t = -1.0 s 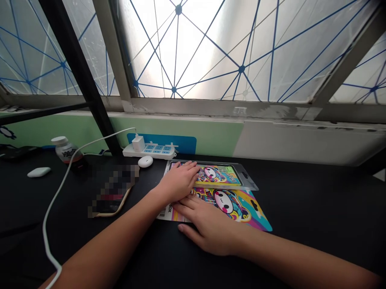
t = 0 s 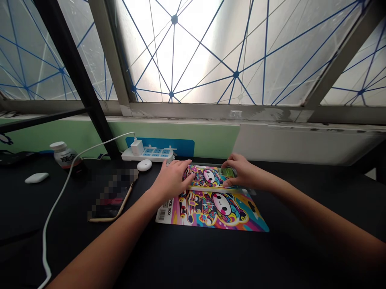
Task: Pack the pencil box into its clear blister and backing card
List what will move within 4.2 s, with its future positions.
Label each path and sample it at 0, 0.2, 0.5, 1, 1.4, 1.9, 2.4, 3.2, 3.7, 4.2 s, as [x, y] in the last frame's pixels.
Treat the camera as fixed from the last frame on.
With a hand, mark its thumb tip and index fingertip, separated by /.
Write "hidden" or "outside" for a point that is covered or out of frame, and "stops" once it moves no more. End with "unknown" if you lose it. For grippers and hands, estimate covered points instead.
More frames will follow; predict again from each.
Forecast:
green cartoon pencil box: [205, 177] [207, 176] [216, 176] [215, 220] [213, 210] [217, 217] [220, 210] [217, 214] [209, 210] [205, 209]
left hand: [194, 174]/[193, 162] [190, 174]/[188, 159] [192, 180]/[194, 166] [172, 228]/[179, 202] [170, 224]/[173, 185] [173, 228]/[171, 178] [173, 198]/[177, 202] [179, 222]/[177, 189] [178, 232]/[174, 181] [169, 210]/[178, 189]
right hand: [223, 185]/[223, 170] [224, 182]/[225, 169] [242, 182]/[237, 170] [248, 247]/[241, 218] [251, 242]/[241, 211] [257, 195]/[245, 203] [255, 226]/[245, 206] [247, 207]/[243, 199] [203, 203]/[207, 199] [216, 234]/[222, 228]

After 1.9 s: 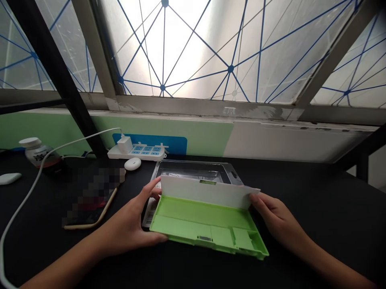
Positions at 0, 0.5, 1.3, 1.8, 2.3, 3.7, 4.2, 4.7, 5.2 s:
colorful cartoon backing card: [150, 212] [150, 212] [150, 212] [150, 212] [150, 212] [150, 212] [150, 212] [196, 206] [201, 219]
green cartoon pencil box: [206, 222] [210, 213] [209, 216] [201, 212] [196, 213] [201, 161] [195, 172] [190, 171] [190, 171]
left hand: [161, 233]/[160, 178] [160, 201]/[165, 204] [167, 226]/[166, 189] [166, 237]/[163, 182] [155, 214]/[167, 190] [181, 168]/[166, 145] [179, 178]/[174, 165] [177, 180]/[173, 165] [183, 182]/[176, 162]
right hand: [249, 195]/[237, 202] [247, 227]/[237, 206] [239, 207]/[235, 199] [194, 205]/[198, 199] [206, 241]/[212, 235] [230, 175]/[226, 156] [215, 177]/[210, 169] [202, 206]/[198, 196] [194, 217]/[198, 196]

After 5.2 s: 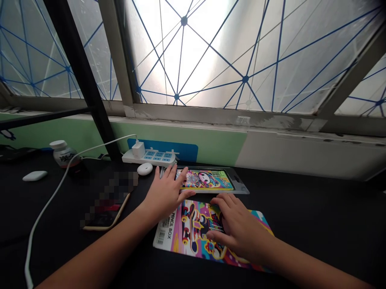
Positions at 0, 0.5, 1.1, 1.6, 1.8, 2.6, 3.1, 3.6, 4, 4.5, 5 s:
colorful cartoon backing card: [214, 233] [258, 253] [292, 219] [299, 216] [300, 216] [286, 225] [241, 215] [223, 209] [225, 210] [228, 206] [225, 204]
clear plastic blister tray: [203, 181] [199, 188] [208, 196] [207, 198] [207, 198] [216, 209] [213, 209] hidden hidden hidden [221, 197]
green cartoon pencil box: [201, 180] [198, 187] [204, 196] [204, 198] [203, 198] [211, 207] [184, 202] hidden hidden hidden [220, 196]
left hand: [195, 191]/[187, 169] [189, 185]/[185, 180] [189, 192]/[195, 182] [191, 195]/[195, 187] [193, 196]/[196, 186] [172, 164]/[180, 161] [162, 164]/[173, 157] [177, 181]/[173, 164] [179, 179]/[166, 164] [181, 170]/[180, 174] [183, 173]/[189, 181]
right hand: [206, 230]/[210, 207] [236, 212]/[248, 216] [247, 197]/[248, 193] [258, 194]/[262, 194] [257, 194]/[262, 194] [261, 211]/[251, 197] [208, 204]/[205, 184] [223, 194]/[223, 183] [256, 210]/[251, 197] [259, 208]/[262, 195] [268, 216]/[274, 218]

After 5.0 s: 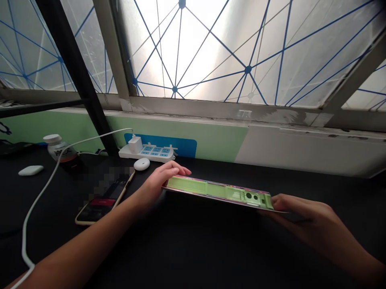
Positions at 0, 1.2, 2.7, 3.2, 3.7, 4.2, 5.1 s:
colorful cartoon backing card: [222, 201] [221, 191] [211, 196] [216, 196] [261, 202] [288, 213] [201, 222]
clear plastic blister tray: [218, 193] [222, 195] hidden hidden [201, 184] stops
green cartoon pencil box: [217, 192] [221, 196] hidden hidden [191, 192] stops
left hand: [179, 169]/[185, 177] [197, 214]/[202, 173] [198, 218]/[195, 176] [195, 212]/[190, 174] [204, 207]/[199, 177] [192, 198]/[195, 179] [191, 184]/[197, 177]
right hand: [267, 213]/[274, 215] [262, 199]/[262, 179] [213, 236]/[202, 199] [210, 230]/[197, 195] [244, 225]/[230, 193] [258, 211]/[237, 194] [158, 246]/[158, 227]

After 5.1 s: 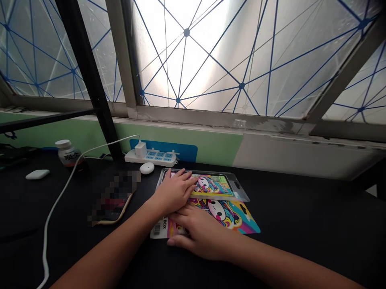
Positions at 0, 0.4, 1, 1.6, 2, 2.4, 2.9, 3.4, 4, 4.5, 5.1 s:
green cartoon pencil box: [201, 185] [198, 184] [199, 183] [218, 224] [218, 226] [221, 227] [219, 221] [215, 219] [213, 216] [211, 217] [211, 219]
left hand: [196, 185]/[199, 179] [186, 181]/[185, 175] [186, 179]/[183, 166] [181, 231]/[195, 221] [170, 245]/[177, 207] [171, 243]/[174, 191] [173, 235]/[174, 204] [176, 229]/[177, 209] [176, 230]/[173, 197] [174, 234]/[170, 185] [164, 219]/[172, 196]
right hand: [169, 239]/[167, 224] [211, 184]/[211, 177] [213, 189]/[215, 177] [257, 230]/[243, 222] [249, 248]/[238, 217] [254, 196]/[248, 207] [267, 249]/[243, 207] [247, 214]/[242, 217] [238, 205]/[247, 207] [202, 201]/[206, 202] outside/[230, 257]

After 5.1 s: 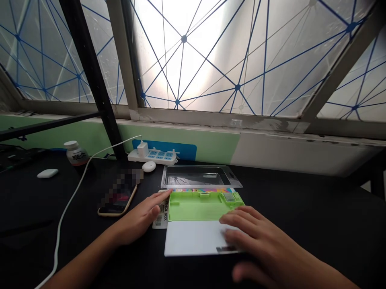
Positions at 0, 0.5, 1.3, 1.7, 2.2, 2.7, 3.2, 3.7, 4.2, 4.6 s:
colorful cartoon backing card: [199, 202] [199, 202] [199, 202] [199, 202] [201, 204] [211, 217] [242, 206] [253, 198] [266, 198] [254, 201]
clear plastic blister tray: [200, 177] [200, 177] [200, 177] [200, 177] [200, 177] [194, 174] [197, 177] [200, 184] [203, 186] [202, 188]
green cartoon pencil box: [205, 209] [208, 207] [205, 164] [201, 178] [201, 178] [191, 175] [192, 179] [195, 187] [197, 189] [197, 191]
left hand: [165, 210]/[172, 191] [167, 212]/[171, 189] [187, 165]/[177, 152] [184, 177]/[176, 167] [195, 183]/[193, 168] [184, 177]/[183, 171] [182, 178]/[187, 173] [189, 188]/[189, 177] [188, 188]/[190, 179] [197, 191]/[196, 181]
right hand: [234, 269]/[222, 241] [249, 222]/[240, 197] [231, 177]/[229, 164] [226, 184]/[220, 173] [212, 233]/[199, 203] [213, 209]/[213, 199] [235, 186]/[243, 191] [233, 185]/[234, 185] [246, 183]/[248, 184] [231, 184]/[235, 187]

